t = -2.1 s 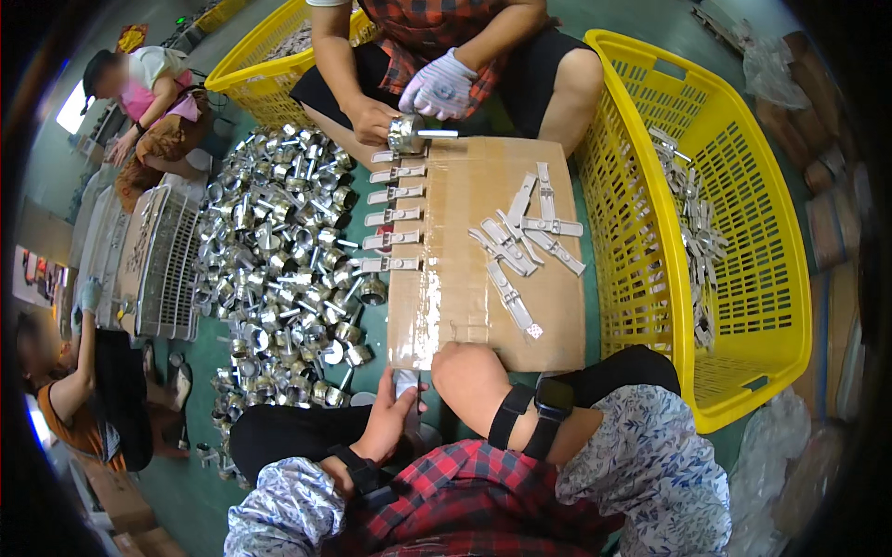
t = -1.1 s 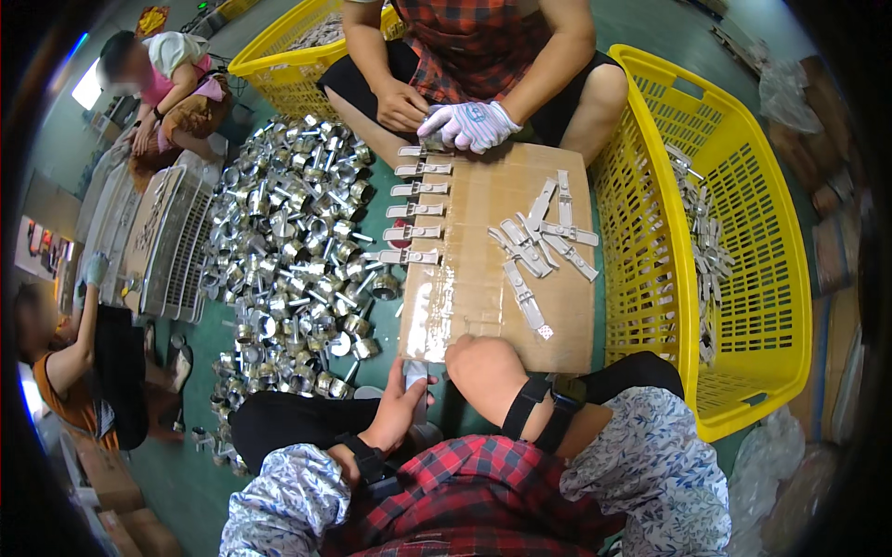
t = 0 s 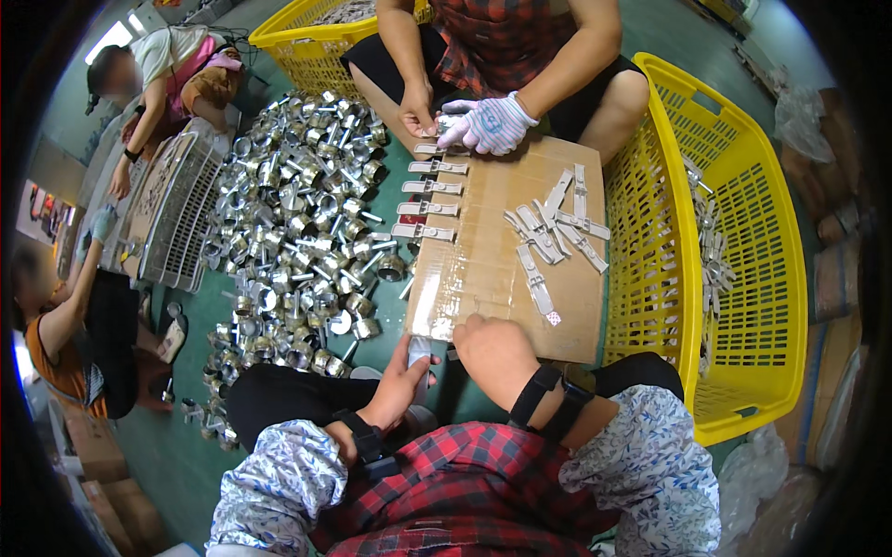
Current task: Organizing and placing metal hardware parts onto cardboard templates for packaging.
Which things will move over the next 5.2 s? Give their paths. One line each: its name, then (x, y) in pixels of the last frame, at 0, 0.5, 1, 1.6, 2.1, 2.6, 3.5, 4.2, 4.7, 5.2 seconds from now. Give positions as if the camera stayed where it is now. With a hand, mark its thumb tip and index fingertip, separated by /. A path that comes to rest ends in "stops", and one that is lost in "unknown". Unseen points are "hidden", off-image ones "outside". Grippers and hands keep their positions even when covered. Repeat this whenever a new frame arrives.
left hand: (428, 359)/(421, 332) (427, 359)/(421, 335) (425, 358)/(412, 330) (435, 358)/(420, 331) (430, 359)/(420, 332) (429, 357)/(418, 333) (429, 358)/(418, 332) (429, 360)/(416, 333) (415, 363)/(403, 336) (419, 360)/(411, 329)

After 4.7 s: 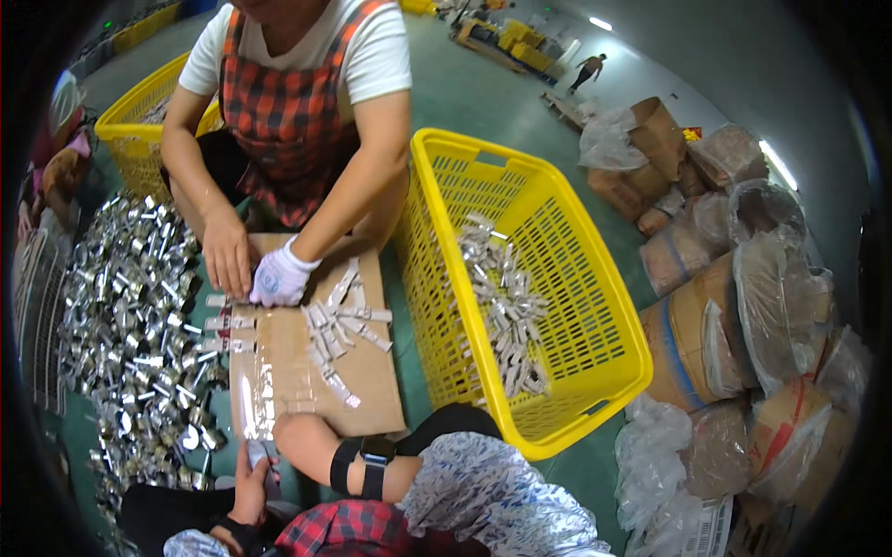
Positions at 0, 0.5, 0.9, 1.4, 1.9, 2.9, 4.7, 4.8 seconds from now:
roll of clear tape: (258, 457) (261, 450) (264, 451) (268, 458) (269, 483) (272, 482) (284, 487) (283, 498)
left hand: (263, 461)/(246, 438) (266, 457)/(251, 431) (267, 457)/(251, 434) (273, 460)/(255, 436) (264, 468)/(255, 448) (257, 455)/(260, 455) (286, 484)/(273, 457) (281, 477)/(279, 466)

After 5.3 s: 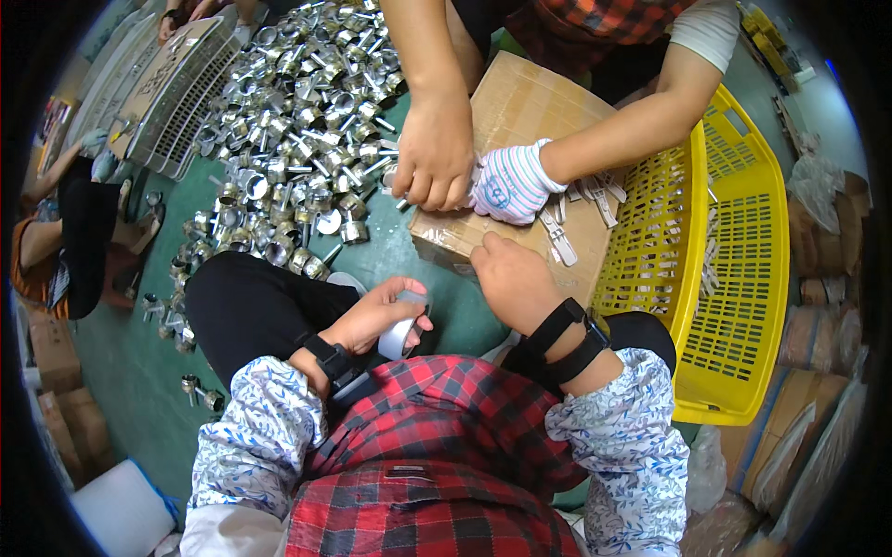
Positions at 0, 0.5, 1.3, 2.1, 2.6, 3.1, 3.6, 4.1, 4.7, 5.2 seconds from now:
roll of clear tape: (403, 323) (406, 314) (406, 300) (422, 304) (423, 304) (425, 302) (418, 317) (399, 222) (448, 150) (479, 147)
bunch of flat metal latch plates: (585, 199) (585, 199) (585, 199) (585, 199) (585, 199) (585, 199) (585, 199) (585, 199) (585, 199) (557, 164)
left hand: (422, 306)/(423, 294) (421, 305)/(413, 272) (424, 271)/(432, 267) (431, 271)/(433, 276) (431, 278)/(435, 285) (431, 279)/(435, 289) (421, 291)/(426, 298) (410, 193)/(415, 199) (454, 111)/(455, 120) (489, 109)/(489, 118)
right hand: (485, 269)/(486, 264) (491, 271)/(489, 264) (494, 271)/(491, 267) (491, 268)/(492, 264) (451, 282)/(464, 280) (458, 278)/(462, 282) (476, 299)/(483, 301) (481, 200)/(480, 175) (545, 215)/(525, 190) (586, 169)/(591, 152)

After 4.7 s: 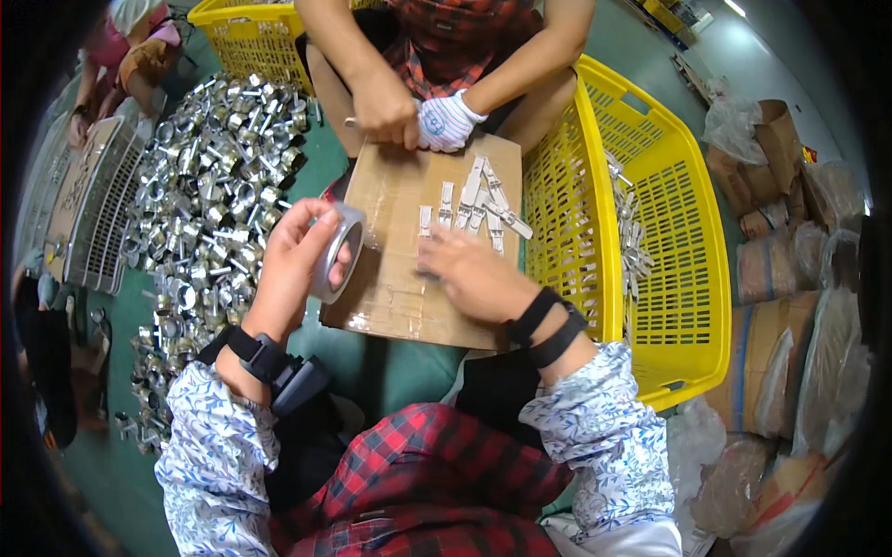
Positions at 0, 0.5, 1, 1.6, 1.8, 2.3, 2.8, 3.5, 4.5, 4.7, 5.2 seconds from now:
roll of clear tape: (339, 252) (369, 236) (360, 207) (381, 198) (380, 194) (377, 191) (369, 188) (363, 184) (377, 192) (381, 190) (397, 190)
small dark cutting blade: hidden hidden (395, 270) (395, 270) (395, 270) (402, 314) (380, 328) hidden (390, 334) (393, 333) (408, 333)
bunch of flat metal latch plates: (474, 205) (458, 214) (455, 206) (496, 200) (477, 211) stops
left hand: (335, 211)/(339, 218) (370, 194)/(373, 203) (345, 163)/(350, 164) (368, 154)/(372, 159) (370, 154)/(373, 149) (371, 146)/(373, 143) (363, 145)/(356, 137) (353, 141)/(359, 136) (371, 151)/(373, 146) (374, 151)/(374, 143) (387, 153)/(386, 146)
right hand: (454, 274)/(429, 255) (487, 214)/(491, 191) (406, 263)/(388, 247) (446, 252)/(442, 219) (437, 285)/(430, 252) (437, 315)/(436, 311) (413, 323)/(413, 320) (401, 326)/(402, 325) (421, 332)/(420, 327) (424, 332)/(422, 326) (434, 332)/(437, 328)

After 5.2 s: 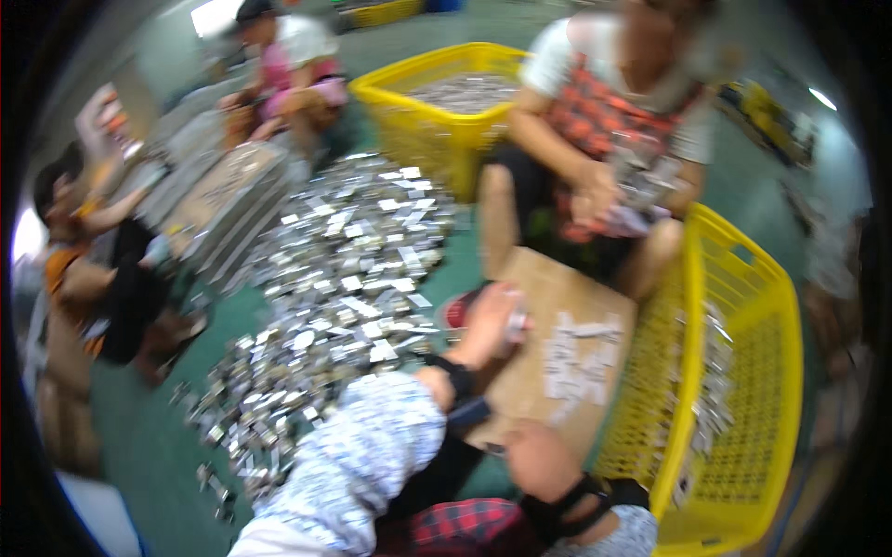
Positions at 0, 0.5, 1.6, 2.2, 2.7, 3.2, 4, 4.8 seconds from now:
roll of clear tape: (514, 326) (517, 321) hidden (519, 319) (518, 319) (517, 317) (511, 306) (424, 466)

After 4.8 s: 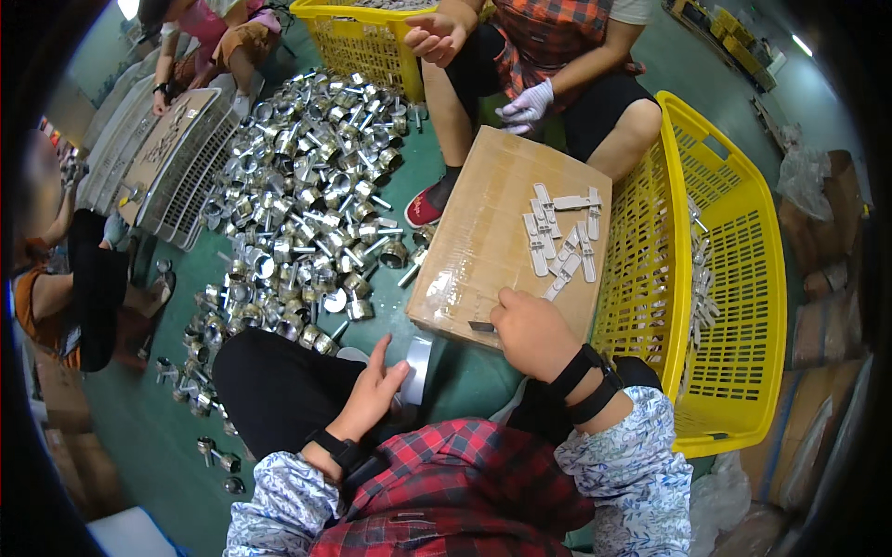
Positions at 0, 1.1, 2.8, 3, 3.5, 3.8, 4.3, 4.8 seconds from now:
roll of clear tape: (415, 370) (400, 357) (413, 358) stops
small dark cutting blade: (482, 327) (477, 318) (476, 316) (476, 317) (474, 317) (476, 317) (436, 240) (445, 240)
left hand: (404, 366)/(389, 339) (402, 349)/(403, 326) (417, 344)/(417, 329) stops
right hand: (505, 330)/(507, 326) (501, 318)/(502, 318) (498, 316)/(499, 316) (497, 316)/(498, 316) (497, 316)/(498, 314) (499, 315)/(499, 314) (456, 235)/(448, 216) (460, 234)/(457, 223)

